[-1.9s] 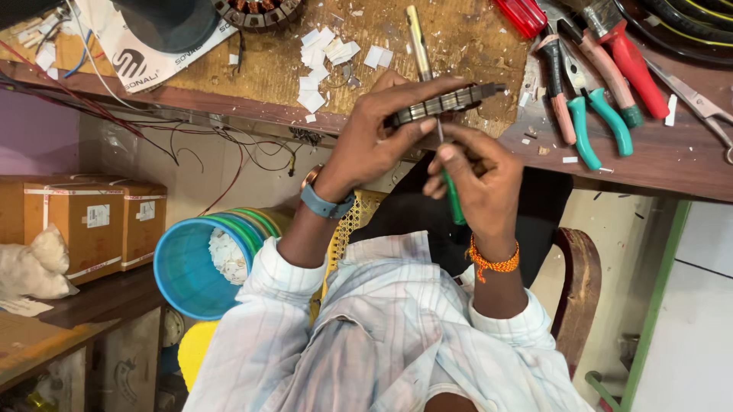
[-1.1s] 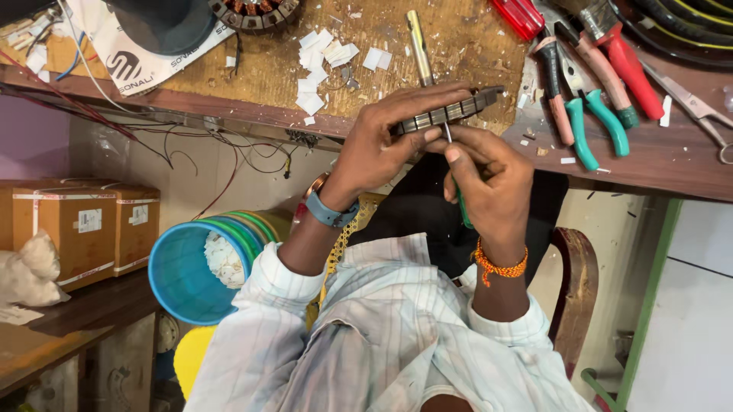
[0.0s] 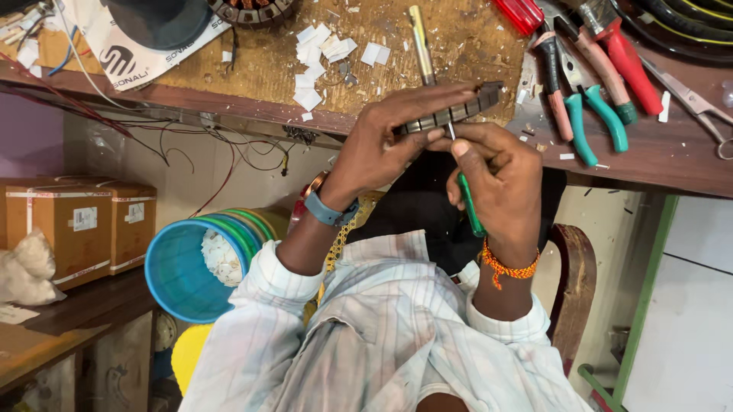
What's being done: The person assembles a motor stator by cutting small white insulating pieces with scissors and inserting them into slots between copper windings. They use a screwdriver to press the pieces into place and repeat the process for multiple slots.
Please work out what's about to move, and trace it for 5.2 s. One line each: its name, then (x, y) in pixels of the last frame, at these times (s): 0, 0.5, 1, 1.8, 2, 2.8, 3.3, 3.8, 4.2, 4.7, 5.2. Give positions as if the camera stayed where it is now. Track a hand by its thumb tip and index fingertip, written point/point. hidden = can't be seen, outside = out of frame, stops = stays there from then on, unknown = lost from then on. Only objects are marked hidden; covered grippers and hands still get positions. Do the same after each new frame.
copper-wound motor stator with shaft: (442, 114) (442, 117) (442, 123) (451, 69) (448, 68) (459, 94) (460, 90) (464, 84) (462, 77) (467, 88) (467, 90)
green-handled screwdriver: (463, 179) (552, 139) (489, 51) stops
small white insulating piece: hidden (449, 110) (451, 120) hidden hidden hidden hidden hidden hidden (508, 92) (492, 96)
left hand: (439, 136)/(465, 94) (441, 149)/(440, 63) (432, 154)/(401, 45) (456, 102)/(442, 29) (436, 90)/(414, 0) (451, 113)/(460, 43) (445, 111)/(462, 65) (448, 104)/(461, 61) (456, 92)/(460, 56) (455, 106)/(465, 67) (459, 108)/(468, 68)
right hand: (458, 143)/(449, 135) (539, 90)/(549, 79) (467, 117)/(462, 105) (604, 60)/(607, 44) (539, 93)/(547, 93) (472, 115)/(477, 119) (465, 121)/(478, 119) (464, 118)/(482, 114) (464, 111)/(475, 111) (518, 87)/(525, 84) (505, 97)/(509, 95)

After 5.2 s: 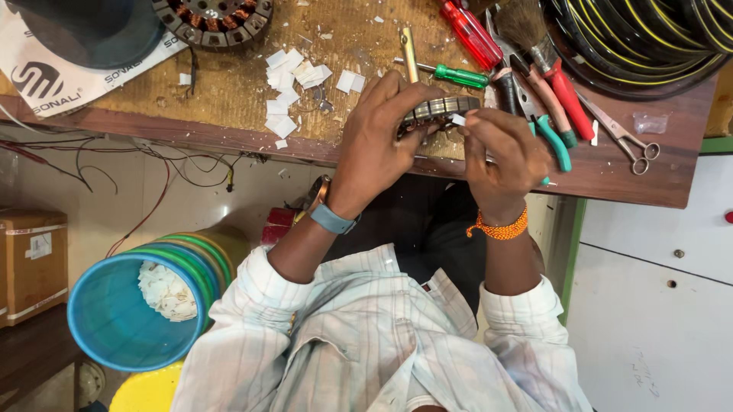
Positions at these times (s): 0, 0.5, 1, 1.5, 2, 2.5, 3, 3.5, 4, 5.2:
copper-wound motor stator with shaft: (434, 112) (434, 112) (422, 114) (426, 124) (428, 120) (429, 120) (432, 108) (426, 129) (427, 153) (428, 148)
small white insulating piece: (458, 119) (445, 126) (437, 122) (434, 134) (438, 128) (438, 127) (436, 118) (437, 141) hidden hidden
left hand: (426, 129)/(436, 92) (423, 132)/(433, 92) (430, 126)/(418, 98) (424, 143)/(414, 107) (428, 136)/(415, 97) (429, 137)/(419, 91) (421, 137)/(414, 93) (428, 161)/(434, 111) (432, 180)/(424, 136) (426, 180)/(426, 142)
right hand: (469, 119)/(475, 120) (464, 125)/(455, 123) (448, 121)/(455, 110) (450, 132)/(454, 133) (457, 139)/(448, 133) (457, 140)/(446, 131) (440, 128)/(435, 117) (428, 147)/(455, 110) (431, 168)/(447, 129) (439, 166)/(457, 133)

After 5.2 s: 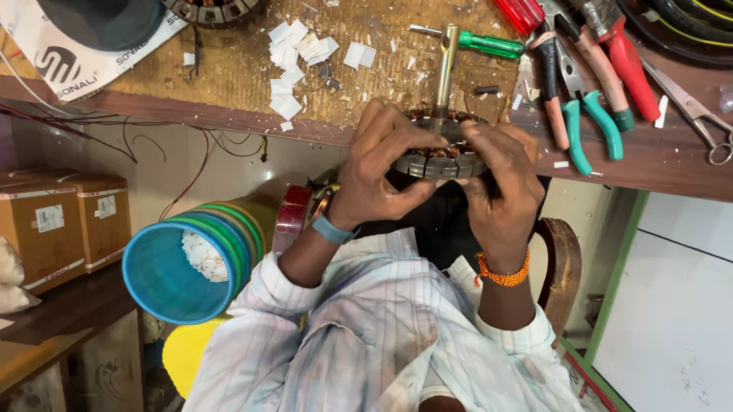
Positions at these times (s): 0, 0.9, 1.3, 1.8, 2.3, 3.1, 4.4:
copper-wound motor stator with shaft: (440, 147) (429, 149) (432, 124) (433, 101) (421, 110) (443, 111) (444, 107)
green-handled screwdriver: (467, 40) (467, 40) (467, 40) (482, 32) (639, 47) (543, 123) (531, 120)
left hand: (436, 181)/(437, 139) (422, 182)/(426, 151) (438, 159)/(434, 83) (416, 120)/(427, 81) (418, 130)/(409, 94) (442, 129)/(440, 92) (455, 125)/(450, 80)
right hand: (451, 165)/(473, 131) (452, 170)/(460, 142) (440, 148)/(483, 87) (512, 62)/(517, 21) (706, 57)/(711, 18) (518, 140)/(677, 87) (514, 120)/(592, 62)

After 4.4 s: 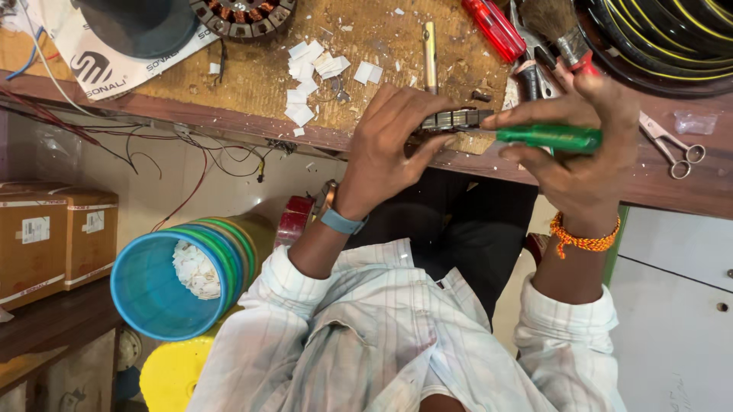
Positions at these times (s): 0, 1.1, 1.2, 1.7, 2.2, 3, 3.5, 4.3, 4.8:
copper-wound motor stator with shaft: (442, 121) (447, 127) (456, 131) (448, 107) (442, 107) (440, 103) (429, 107) (425, 74) (423, 84)
green-handled screwdriver: (518, 135) (578, 94) (568, 92) (544, 108) (526, 106) (546, 105) (507, 106) (501, 63) (485, 66)
left hand: (452, 138)/(448, 98) (448, 148)/(450, 69) (459, 148)/(442, 77) (444, 125)/(451, 82) (446, 129)/(447, 83) (447, 122)/(447, 82) (438, 128)/(441, 87) (417, 90)/(402, 8) (276, 65)/(259, 42)
right hand: (504, 133)/(568, 84) (606, 90)/(599, 62) (598, 85)/(591, 57) (556, 114)/(564, 74) (527, 110)/(543, 71) (549, 107)/(557, 85) (499, 109)/(518, 89) (490, 66)/(505, 58) unknown

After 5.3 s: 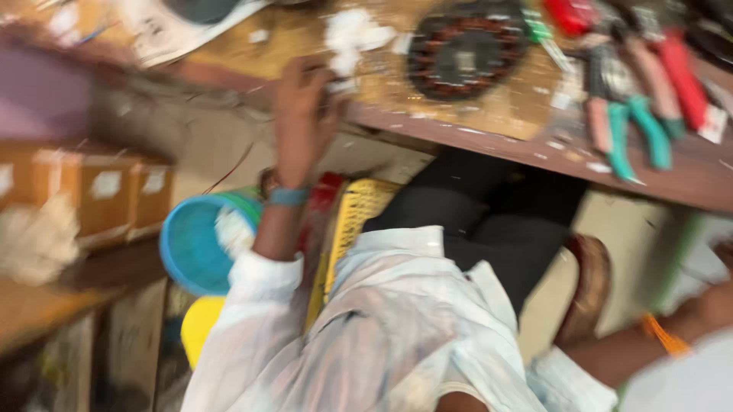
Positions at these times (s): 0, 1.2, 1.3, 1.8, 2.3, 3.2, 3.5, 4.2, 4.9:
metal scissors: hidden outside (726, 246) (559, 243) (530, 233) (513, 228) (569, 246) (653, 240) (654, 240)
small white insulating piece: hidden hidden hidden (544, 194) (534, 188) (517, 184) (518, 165) (516, 215) (518, 196)
left hand: (337, 101)/(330, 76) (288, 58)/(283, 52) (287, 82)/(281, 67) (541, 193)/(546, 182) (536, 178)/(534, 172) (522, 170)/(521, 170) (517, 153)/(522, 151) (518, 220)/(521, 198) (511, 188)/(521, 175)
right hand: outside (695, 252)/(684, 251) (685, 253)/(682, 252) (495, 294)/(496, 247) (493, 297)/(475, 246) (484, 286)/(471, 255) (501, 277)/(499, 246) (526, 221)/(544, 211) (522, 220)/(539, 205)

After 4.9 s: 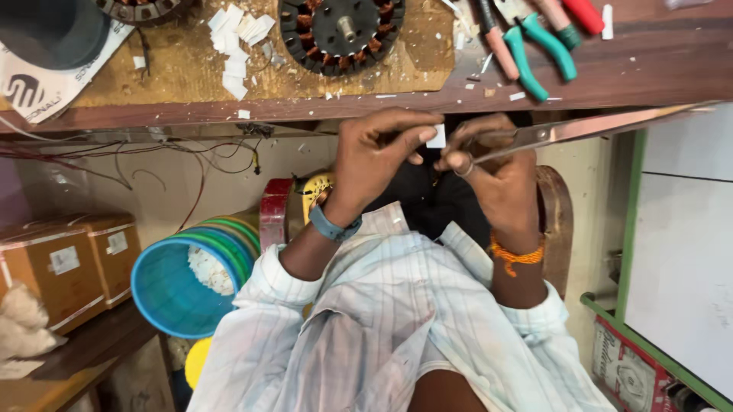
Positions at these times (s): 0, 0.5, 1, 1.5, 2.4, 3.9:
metal scissors: (547, 135) (423, 171) (416, 168) (418, 167) (417, 166) (426, 160)
small white insulating piece: (436, 136) (402, 126) (392, 122) (392, 122) (388, 122) (400, 123)
left hand: (427, 130)/(434, 114) (396, 116)/(400, 105) (383, 111)/(384, 101) (386, 111)/(387, 103) (380, 108)/(381, 112) (395, 116)/(398, 112)
right hand: (449, 159)/(463, 140) (426, 243)/(400, 202) (426, 239)/(399, 205) (429, 241)/(402, 201) (431, 227)/(411, 205) (434, 239)/(415, 198)

